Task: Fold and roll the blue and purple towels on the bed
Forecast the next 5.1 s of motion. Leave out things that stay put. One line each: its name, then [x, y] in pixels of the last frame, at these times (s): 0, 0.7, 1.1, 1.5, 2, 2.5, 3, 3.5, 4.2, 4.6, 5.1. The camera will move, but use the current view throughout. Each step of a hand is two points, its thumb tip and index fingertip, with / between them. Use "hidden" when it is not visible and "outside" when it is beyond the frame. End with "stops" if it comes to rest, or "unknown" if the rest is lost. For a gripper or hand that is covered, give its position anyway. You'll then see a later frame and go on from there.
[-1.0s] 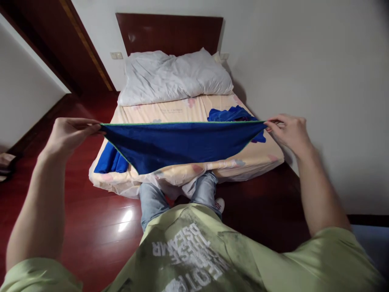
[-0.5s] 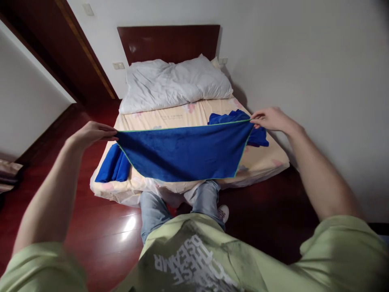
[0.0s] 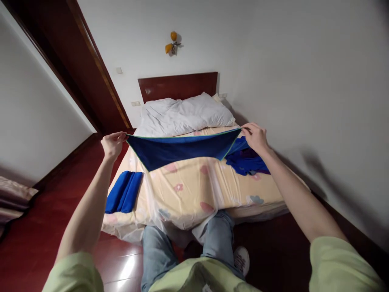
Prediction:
blue towel with green trim: [182, 149] [192, 186] [193, 186] [192, 187] [192, 196] [192, 192] [191, 191] [191, 187] [190, 183] stops
left hand: [125, 136]/[126, 134] [150, 214]/[154, 214] [151, 216]/[154, 216] [151, 184]/[152, 185] [159, 169]/[158, 168] [157, 166]/[155, 166] [161, 166]/[159, 163] [168, 180]/[166, 174] [162, 244]/[161, 235] [162, 243]/[162, 233] [158, 242]/[156, 234]
right hand: [243, 130]/[239, 129] [237, 202]/[233, 202] [239, 205]/[235, 205] [230, 176]/[228, 174] unknown

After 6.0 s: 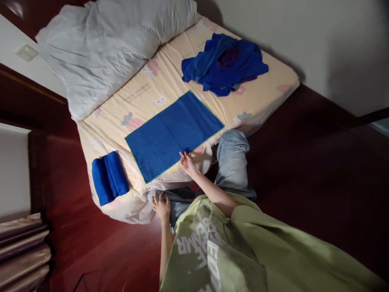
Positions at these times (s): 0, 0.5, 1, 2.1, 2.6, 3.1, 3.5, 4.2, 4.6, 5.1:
blue towel with green trim: [173, 135] [174, 135] [175, 136] [175, 141] [174, 141] [170, 133] [161, 116] [129, 97] [149, 117] [163, 137]
left hand: [166, 196]/[164, 193] [166, 197]/[164, 193] [155, 138]/[157, 139] [160, 114]/[158, 116] [157, 111]/[156, 114] [139, 93]/[136, 99] [80, 69]/[85, 82] outside [7, 154]/[18, 158] [77, 155]/[80, 156]
right hand: [184, 153]/[185, 153] [184, 152]/[183, 150] [184, 153]/[184, 153] [185, 154]/[185, 155] [184, 150]/[182, 152] [188, 143]/[183, 148] [197, 108]/[201, 116] outside [188, 39]/[219, 33] [176, 86]/[197, 81]

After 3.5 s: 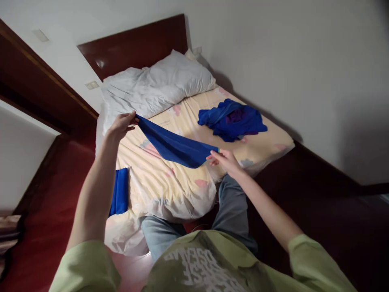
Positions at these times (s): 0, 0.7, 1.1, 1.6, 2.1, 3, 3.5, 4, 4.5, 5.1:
blue towel with green trim: [176, 147] [150, 139] [156, 162] [164, 173] [153, 145] [173, 173] stops
left hand: [138, 112]/[137, 118] [73, 120]/[74, 126] [84, 157]/[86, 160] [112, 165]/[112, 166] unknown
right hand: [209, 151]/[211, 156] [199, 91]/[211, 98] [211, 119]/[229, 119] [197, 134]/[212, 134] [193, 134]/[200, 139] [206, 178]/[210, 181] [190, 155]/[194, 158] [191, 147]/[192, 150] [188, 179]/[183, 172] [205, 183]/[196, 178]

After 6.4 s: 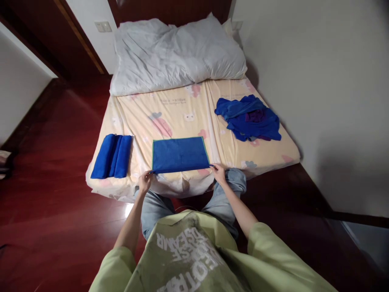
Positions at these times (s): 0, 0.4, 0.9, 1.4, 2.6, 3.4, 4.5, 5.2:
right hand: [211, 166]/[209, 165] [211, 162]/[210, 163] [209, 160]/[209, 162] [209, 159]/[209, 161] [210, 158]/[209, 160] [208, 160]/[206, 158] [211, 171]/[204, 167] [207, 159]/[209, 163]

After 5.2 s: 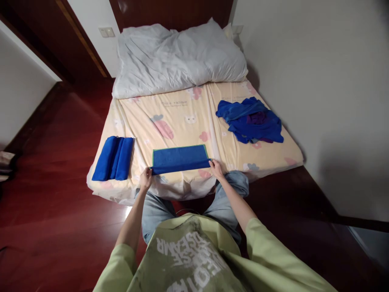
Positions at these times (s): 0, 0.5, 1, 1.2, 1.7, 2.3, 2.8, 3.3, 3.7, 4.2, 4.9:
blue towel with green trim: [181, 160] [181, 159] [181, 159] [180, 159] [180, 159] [181, 165] [181, 163] [181, 163] [181, 163] [181, 163] [181, 170]
left hand: [151, 169]/[152, 169] [152, 168]/[152, 169] [152, 168]/[152, 168] [153, 168]/[153, 168] [159, 174]/[160, 169] [153, 180]/[158, 175] [152, 172]/[152, 171] [153, 169]/[152, 174] [154, 169]/[153, 173] [158, 173]/[159, 170] [152, 181]/[157, 175]
right hand: [209, 161]/[211, 165] [209, 160]/[211, 165] [209, 160]/[212, 166] [208, 160]/[210, 165] [207, 168]/[202, 163] [212, 173]/[204, 169] [209, 163]/[209, 163] [207, 160]/[210, 165] [206, 160]/[210, 165] [207, 166]/[203, 163] [210, 170]/[204, 166]

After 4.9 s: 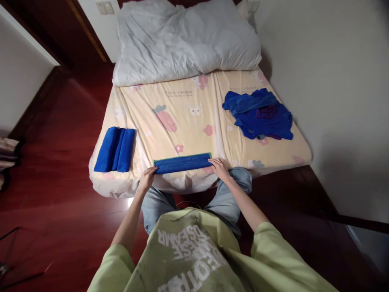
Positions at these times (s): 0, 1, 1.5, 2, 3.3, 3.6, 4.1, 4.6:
blue towel with green trim: [183, 164] [183, 157] [181, 157] [179, 162] [116, 153] stops
left hand: [153, 173]/[159, 168] [154, 161]/[155, 159] [156, 165]/[160, 160] [152, 175]/[157, 171] [123, 189]/[121, 181] [159, 202]/[162, 202] [189, 168]/[191, 167] [194, 158]/[194, 160]
right hand: [213, 165]/[206, 161] [208, 153]/[208, 149] [208, 158]/[202, 153] [208, 152]/[202, 150] [137, 133]/[130, 128] [190, 166]/[187, 163] [226, 163]/[226, 161] [235, 160]/[238, 156]

